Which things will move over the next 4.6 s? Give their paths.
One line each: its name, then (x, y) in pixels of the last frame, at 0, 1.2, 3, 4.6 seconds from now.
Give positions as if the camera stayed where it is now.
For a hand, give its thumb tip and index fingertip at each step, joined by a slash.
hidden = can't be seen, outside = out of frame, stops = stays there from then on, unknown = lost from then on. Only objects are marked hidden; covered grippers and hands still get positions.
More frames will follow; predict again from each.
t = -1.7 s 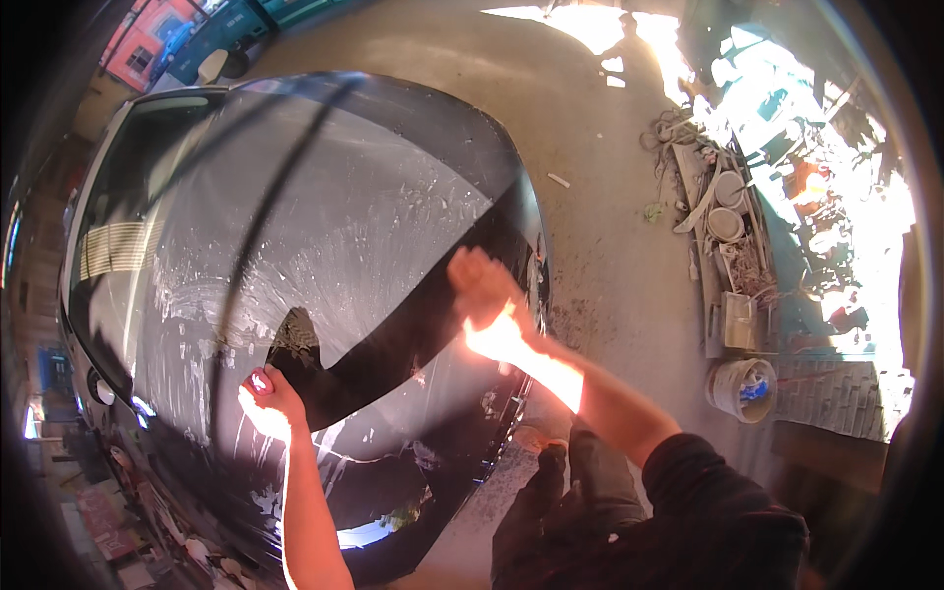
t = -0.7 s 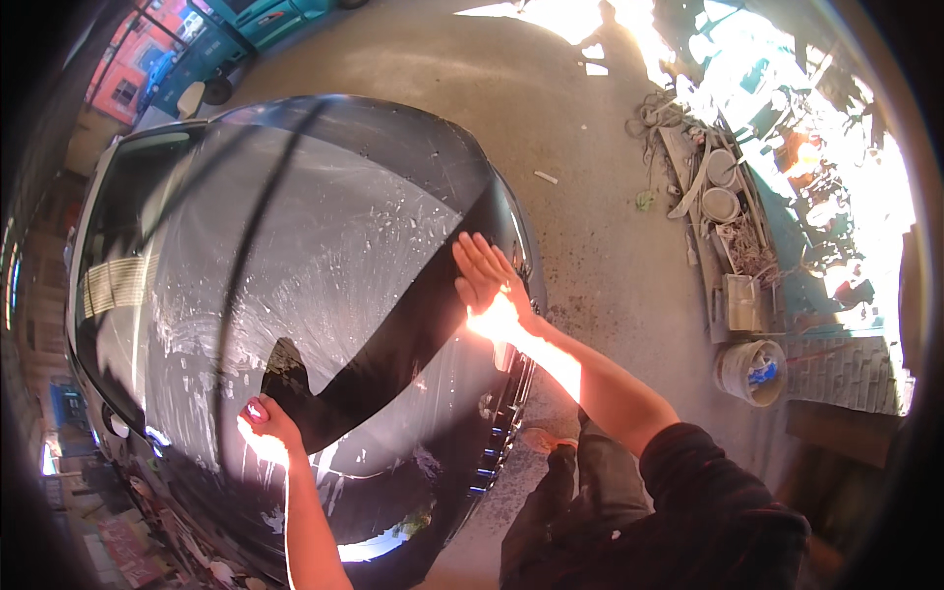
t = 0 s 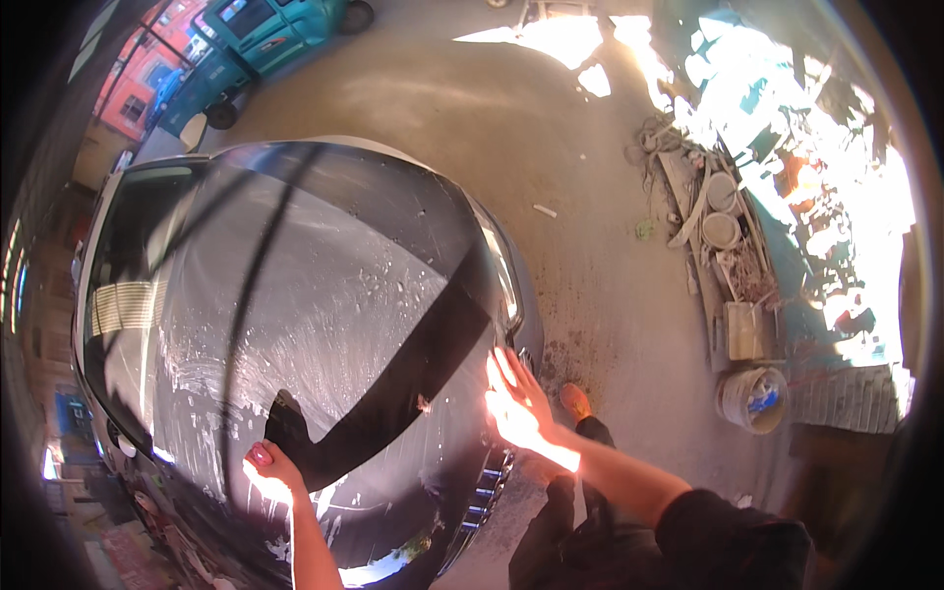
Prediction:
small pink sponge: (261, 454) (283, 455) stops
left hand: (260, 444)/(257, 450) (281, 441)/(277, 450) stops
right hand: (480, 385)/(479, 350) (414, 270)/(402, 237) (352, 276)/(349, 272) (367, 386)/(340, 360)

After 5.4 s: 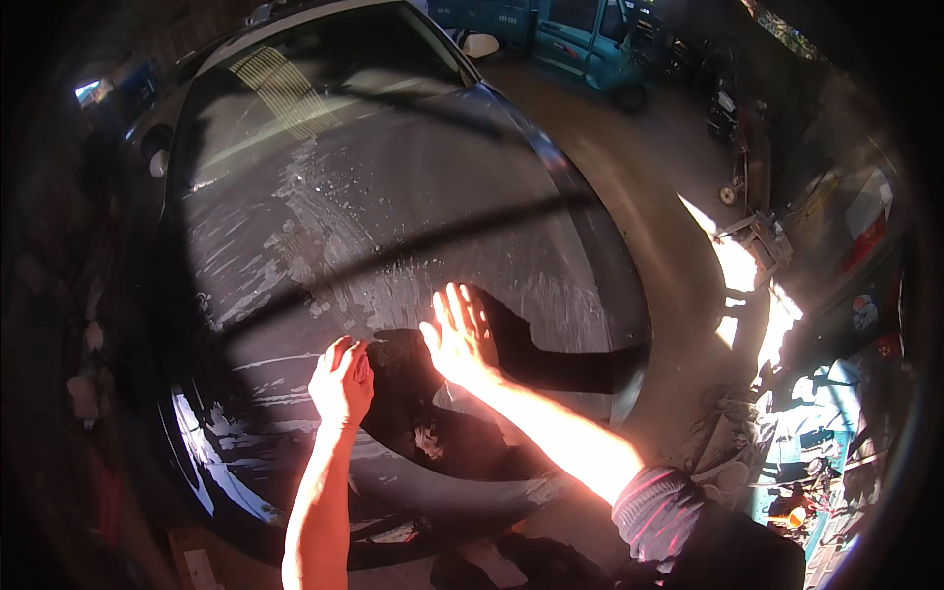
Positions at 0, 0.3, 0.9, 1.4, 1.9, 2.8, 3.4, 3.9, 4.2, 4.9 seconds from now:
small pink sponge: (358, 364) (357, 343) (355, 303) (363, 304) (368, 301) (352, 306) (338, 311) (315, 316) (322, 311) (318, 308)
gray sandpaper piece: (462, 372) (473, 378) (476, 289) (449, 275) hidden hidden hidden (518, 335) (499, 349) (397, 346)
left hand: (370, 357)/(368, 336) (450, 274)/(449, 270) (363, 301)/(358, 283) (366, 307)/(355, 285) (369, 302)/(356, 282) (351, 305)/(344, 285) (342, 312)/(335, 289) (322, 312)/(315, 293) (324, 308)/(318, 289) (331, 304)/(325, 286)
right hand: (433, 326)/(448, 291) (433, 336)/(437, 306) (450, 246)/(462, 223) (419, 229)/(437, 209) (401, 246)/(416, 221) (546, 258)/(563, 241) (575, 259)/(591, 242) (494, 278)/(508, 250) (469, 287)/(485, 257) (411, 317)/(426, 280)

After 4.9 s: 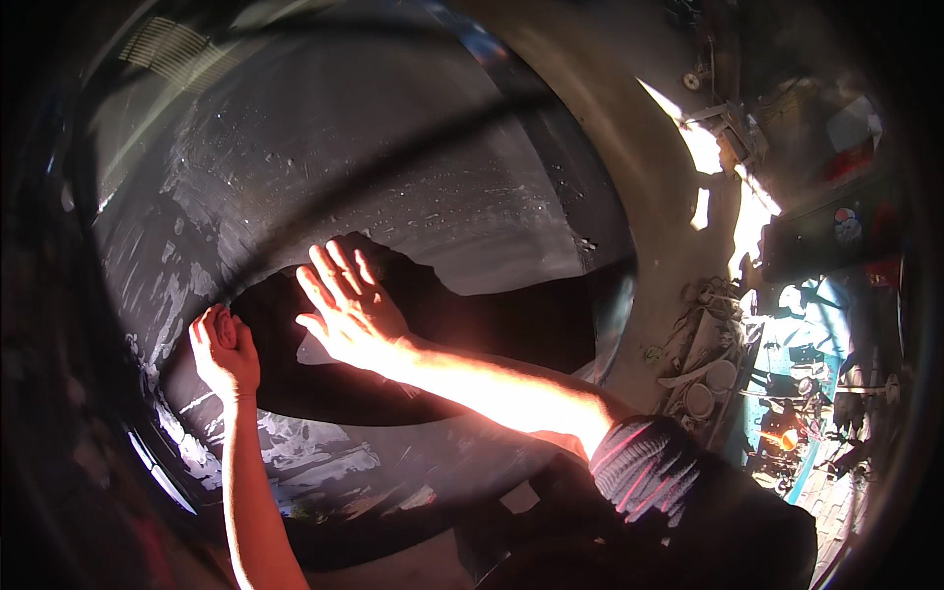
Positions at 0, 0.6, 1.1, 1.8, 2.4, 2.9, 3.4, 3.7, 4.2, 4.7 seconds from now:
small pink sponge: (226, 330) (231, 324) (223, 322) (217, 316) (212, 304) (202, 305) (384, 358) (490, 316) (502, 298) (511, 295)
gray sandpaper piece: (319, 345) (320, 347) (327, 378) (338, 422) hidden hidden hidden hidden hidden hidden
left hand: (238, 318)/(224, 303) (237, 318)/(223, 303) (235, 313)/(221, 298) (225, 309)/(211, 296) (225, 297)/(215, 284) (218, 295)/(216, 297) (404, 337)/(393, 351) (494, 307)/(487, 317) (514, 294)/(506, 297) (521, 284)/(519, 288)
right hand: (323, 309)/(327, 258) (325, 331)/(333, 278) (414, 291)/(443, 246) (344, 391)/(352, 346) (392, 416)/(410, 388) (441, 446)/(461, 415) (546, 394)/(572, 370) (589, 326)/(605, 311) (599, 294)/(608, 285) (609, 290)/(627, 285)

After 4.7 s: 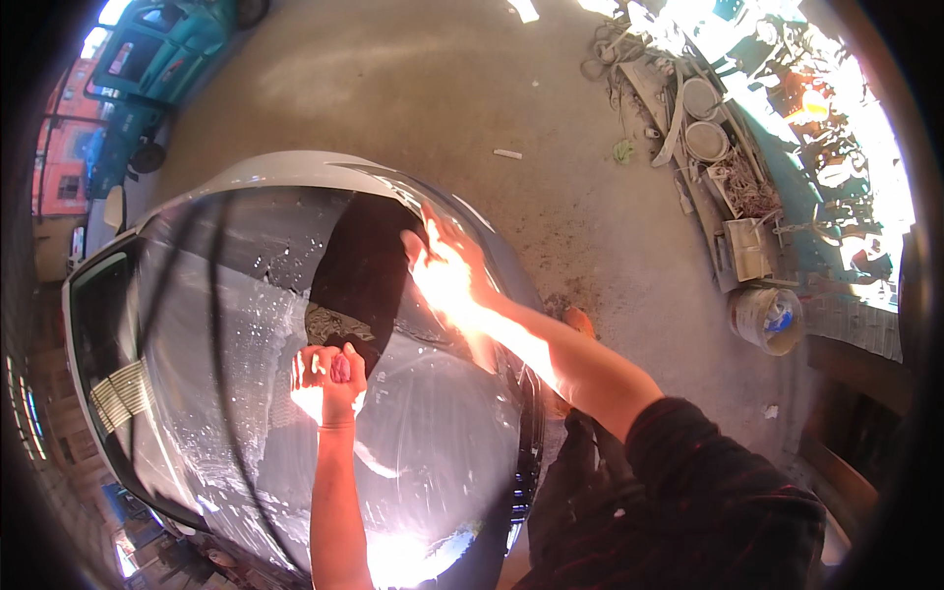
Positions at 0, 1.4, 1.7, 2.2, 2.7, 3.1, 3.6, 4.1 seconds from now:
small pink sponge: (339, 369) (357, 382) (356, 382) (360, 381) (359, 376) (368, 360) (370, 348) (362, 345)
left hand: (341, 349)/(336, 360) (356, 359)/(350, 363) (355, 361)/(346, 363) (359, 359)/(350, 362) (358, 355)/(347, 361) (365, 343)/(354, 354) (362, 339)/(349, 347) (357, 335)/(340, 341)
right hand: (411, 251)/(430, 214) (347, 172)/(372, 143) (379, 228)/(400, 188) (377, 223)/(383, 182) (366, 278)/(359, 236) (434, 327)/(414, 292) (418, 316)/(399, 278) (385, 301)/(356, 277)

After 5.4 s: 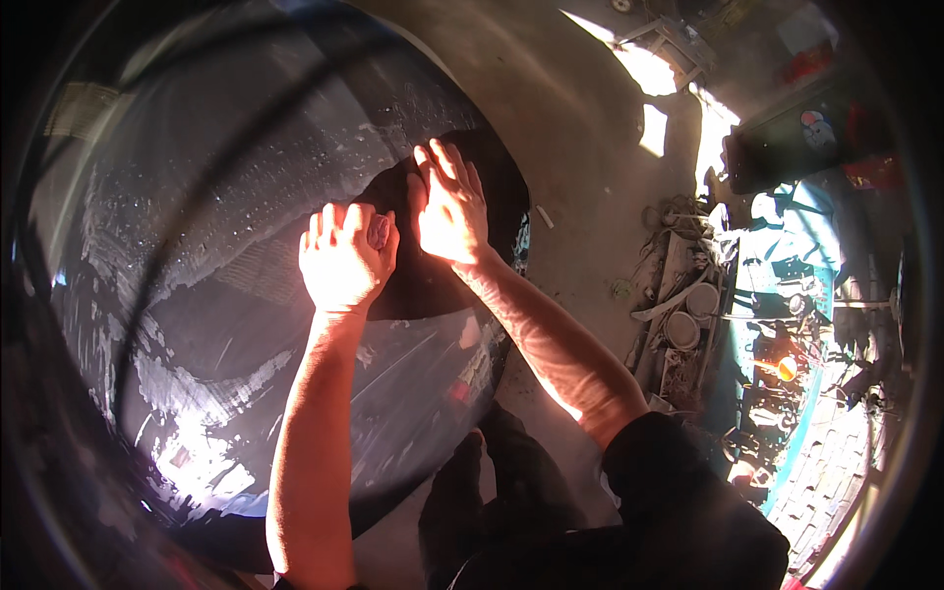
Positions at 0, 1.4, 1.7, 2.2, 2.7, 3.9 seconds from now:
small pink sponge: (379, 232) (378, 158) (292, 215) (315, 205) (313, 207) (292, 217)
gray sandpaper piece: hidden hidden hidden (409, 196) (400, 198) (454, 144)
left hand: (393, 218)/(374, 216) (380, 151)/(369, 153) (302, 198)/(287, 198) (315, 195)/(299, 196) (318, 188)/(302, 190) (303, 199)/(290, 197)
right hand: (425, 186)/(436, 155) (421, 111)/(430, 85) (436, 200)/(433, 157) (402, 170)/(399, 133) (393, 159)/(387, 121) (422, 100)/(422, 77)

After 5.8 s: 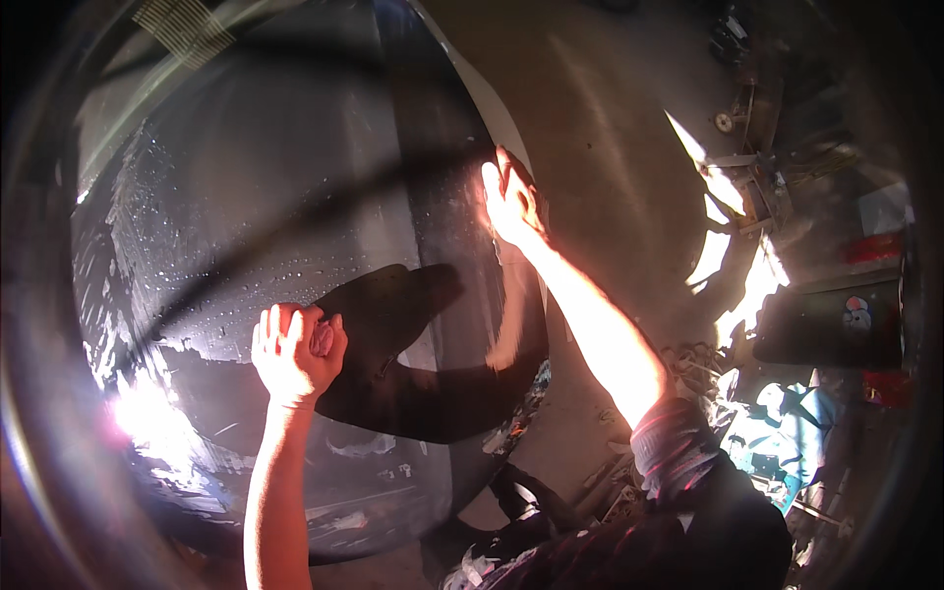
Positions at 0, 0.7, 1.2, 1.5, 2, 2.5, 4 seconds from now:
small pink sponge: (322, 339) (325, 340) (313, 324) (236, 345) (241, 342) (244, 338) (253, 343)
gray sandpaper piece: hidden (425, 355) (429, 306) (431, 278) (420, 282) (406, 266) hidden
left hand: (329, 320)/(315, 318) (328, 322)/(311, 320) (315, 307)/(293, 307) (251, 330)/(230, 326) (247, 328)/(229, 328) (251, 328)/(233, 329) (256, 328)/(237, 330)
right hand: (494, 187)/(505, 162) (415, 275)/(425, 227) (392, 317)/(397, 268) (384, 217)/(404, 178) (370, 230)/(385, 188) (362, 217)/(380, 177) (301, 213)/(320, 176)

